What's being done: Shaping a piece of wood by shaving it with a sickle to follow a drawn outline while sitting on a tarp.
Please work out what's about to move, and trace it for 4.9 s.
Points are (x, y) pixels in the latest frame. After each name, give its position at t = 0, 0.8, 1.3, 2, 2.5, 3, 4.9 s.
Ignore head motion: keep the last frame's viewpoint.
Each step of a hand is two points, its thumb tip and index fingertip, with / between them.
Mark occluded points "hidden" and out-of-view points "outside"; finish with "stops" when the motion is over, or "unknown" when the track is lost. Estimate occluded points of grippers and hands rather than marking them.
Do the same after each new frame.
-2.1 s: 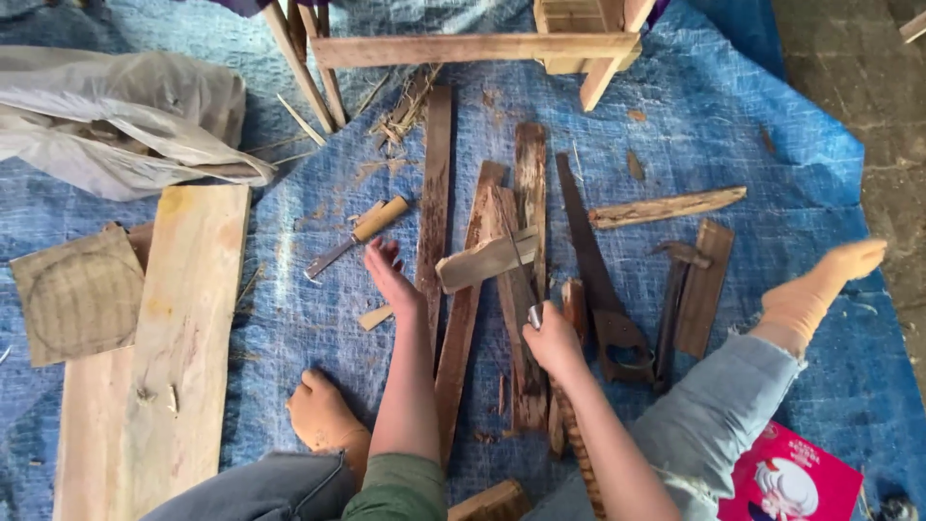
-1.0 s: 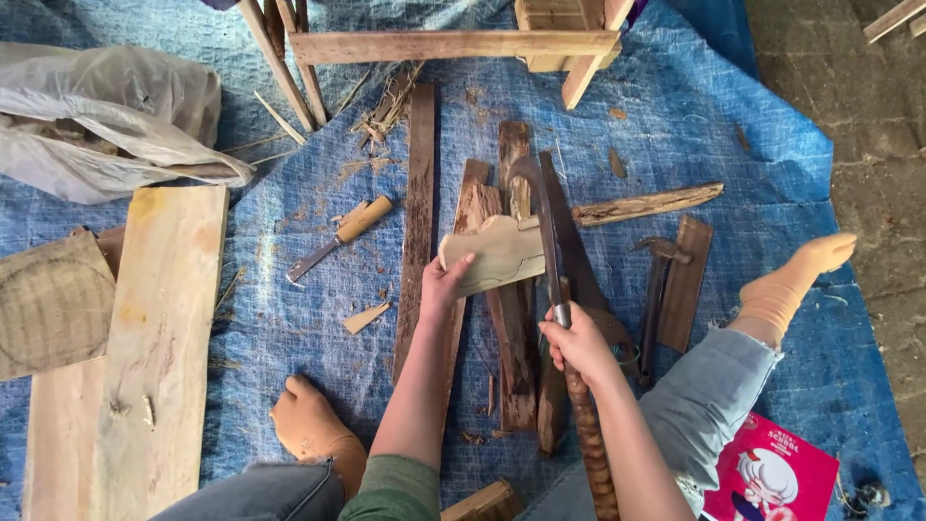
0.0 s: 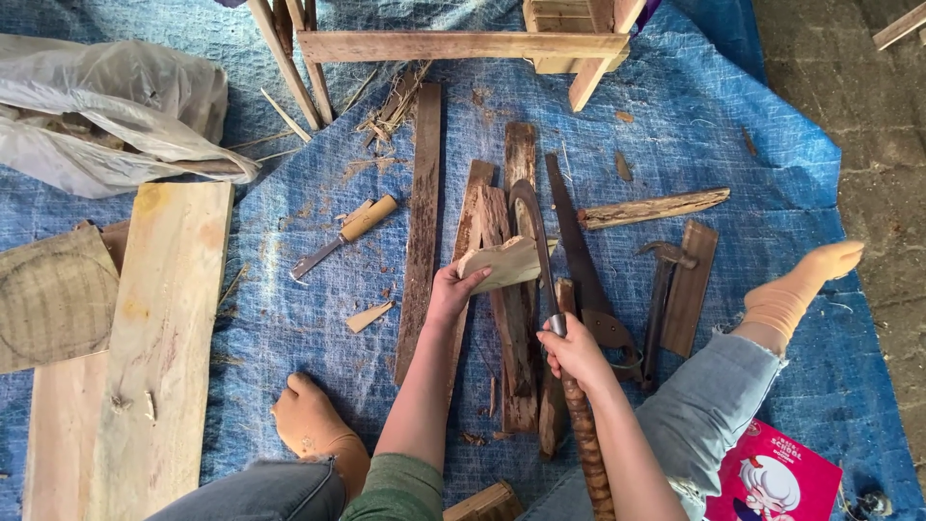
small light board with drawn outline: (503, 265) (512, 260) (518, 264) (513, 260) (509, 253) (509, 250) (510, 243)
left hand: (492, 274)/(483, 270) (489, 267)/(493, 250) (490, 265)/(501, 252) (486, 263)/(493, 252) (482, 257)/(490, 250) (487, 254)/(490, 244) (485, 247)/(490, 243)
right hand: (541, 335)/(544, 330) (544, 341)/(548, 337) (546, 339)/(548, 336) (543, 339)/(543, 335) (538, 336)/(539, 331) (537, 332)/(538, 327) outside

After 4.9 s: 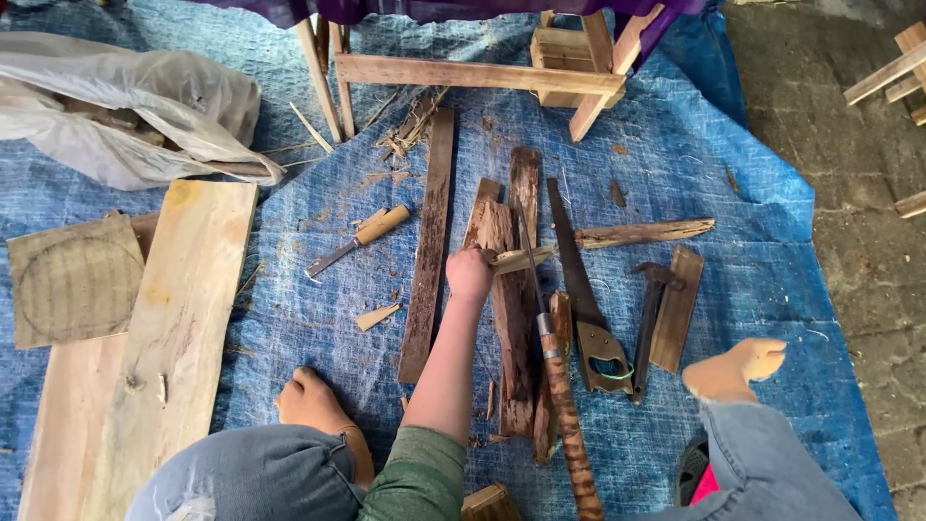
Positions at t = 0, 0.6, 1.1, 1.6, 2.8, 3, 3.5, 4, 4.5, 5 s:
sickle with long wooden handle: (548, 336) (548, 336) (548, 336) (570, 341) (581, 309) (594, 300) (576, 294) (557, 297) (573, 294) (571, 299)
small light board with drawn outline: (514, 260) (516, 261) (516, 270) (528, 262) (515, 252) (524, 227) (507, 225) (492, 252) (503, 260) (502, 258)
left hand: (490, 264)/(495, 260) (488, 265)/(495, 263) (491, 269)/(500, 264) (502, 260)/(504, 253) (507, 267)/(501, 257) (516, 248)/(511, 243) (494, 249)/(489, 240) (481, 276)/(473, 273) (482, 268)/(473, 270) (489, 274)/(482, 270)
right hand: (707, 507)/(725, 512) (685, 392)/(714, 413) (591, 466)/(618, 473) (561, 401)/(562, 397) (587, 338)/(588, 347) (598, 332)/(606, 342) (582, 327)/(591, 329) (564, 329)/(580, 333) (581, 323)/(586, 343) (582, 327)/(584, 344)

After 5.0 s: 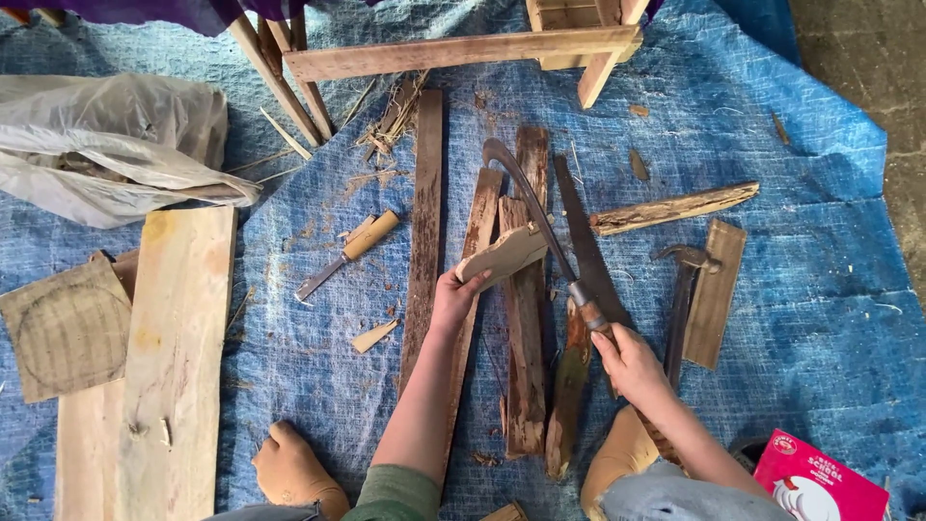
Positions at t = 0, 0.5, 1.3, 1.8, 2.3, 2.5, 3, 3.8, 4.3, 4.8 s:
small light board with drawn outline: (503, 255) (505, 256) (513, 269) (469, 249) (505, 276) (503, 242) (503, 254) (519, 229) (518, 236) (518, 238)
left hand: (489, 275)/(482, 270) (495, 275)/(487, 269) (500, 283)/(493, 276) (444, 268)/(443, 268) (476, 284)/(475, 289) (485, 265)/(479, 260) (494, 279)/(488, 262) (507, 253)/(504, 245) (504, 262)/(502, 254) (497, 265)/(493, 253)
right hand: (597, 332)/(601, 349) (595, 336)/(602, 339) (587, 342)/(600, 346) (600, 341)/(598, 350) (598, 352)/(604, 350) (604, 339)/(605, 361) (595, 339)/(603, 343) (604, 341)/(613, 348) (600, 345)/(609, 343) (596, 343)/(610, 348)

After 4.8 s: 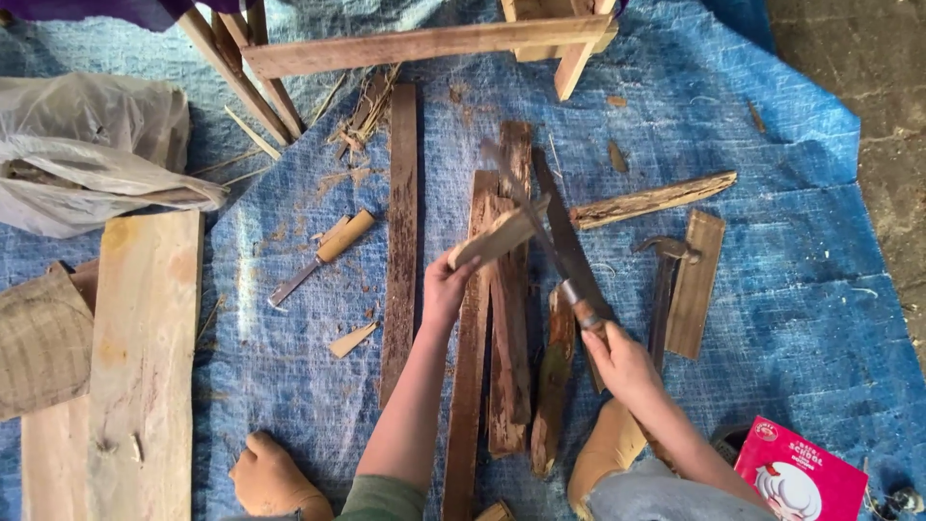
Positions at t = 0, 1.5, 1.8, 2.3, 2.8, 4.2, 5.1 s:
sickle with long wooden handle: (576, 300) (573, 293) (588, 301) (627, 351) (609, 358) (575, 317) (590, 319)
small light board with drawn outline: (499, 236) (500, 240) (514, 252) (464, 250) (433, 241) (494, 256) (503, 247)
left hand: (479, 264)/(475, 252) (479, 254)/(474, 250) (483, 250)/(475, 247) (424, 262)/(437, 262) (401, 258)/(412, 255) (471, 285)/(470, 267) (485, 279)/(484, 264)
right hand: (581, 338)/(595, 342) (579, 330)/(595, 339) (592, 342)/(601, 349) (641, 391)/(634, 408) (622, 395)/(615, 412) (583, 355)/(601, 366) (593, 361)/(612, 360)

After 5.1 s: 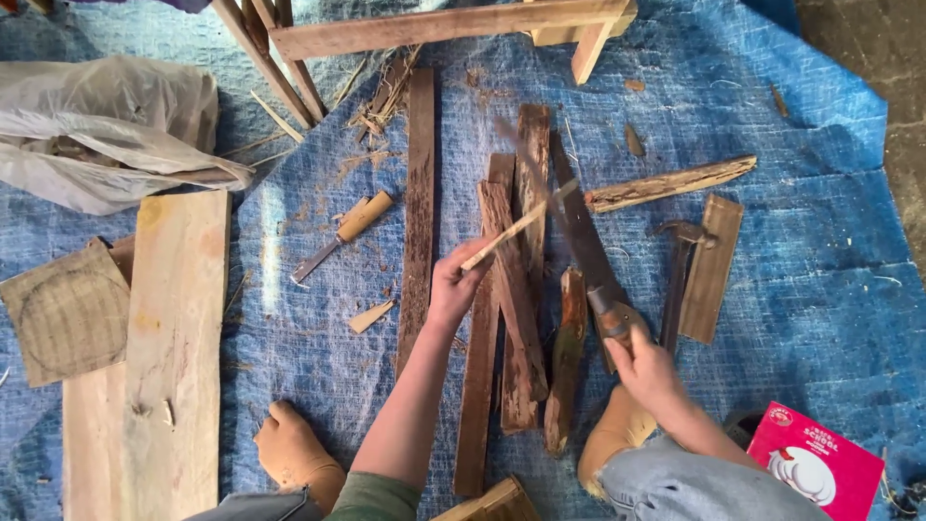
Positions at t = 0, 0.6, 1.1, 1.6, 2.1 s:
sickle with long wooden handle: (602, 304) (604, 306) (599, 302) (663, 255) (876, 178)
small light board with drawn outline: (515, 229) (515, 248) (511, 250) (573, 227) (728, 233)
left hand: (496, 260)/(496, 245) (492, 284)/(488, 268) (493, 287)/(490, 284) (539, 272)/(540, 263) (656, 266)/(661, 255)
right hand: (603, 345)/(622, 346) (606, 343)/(629, 335) (607, 340)/(630, 343) (662, 293)/(666, 315) (818, 258)/(828, 255)

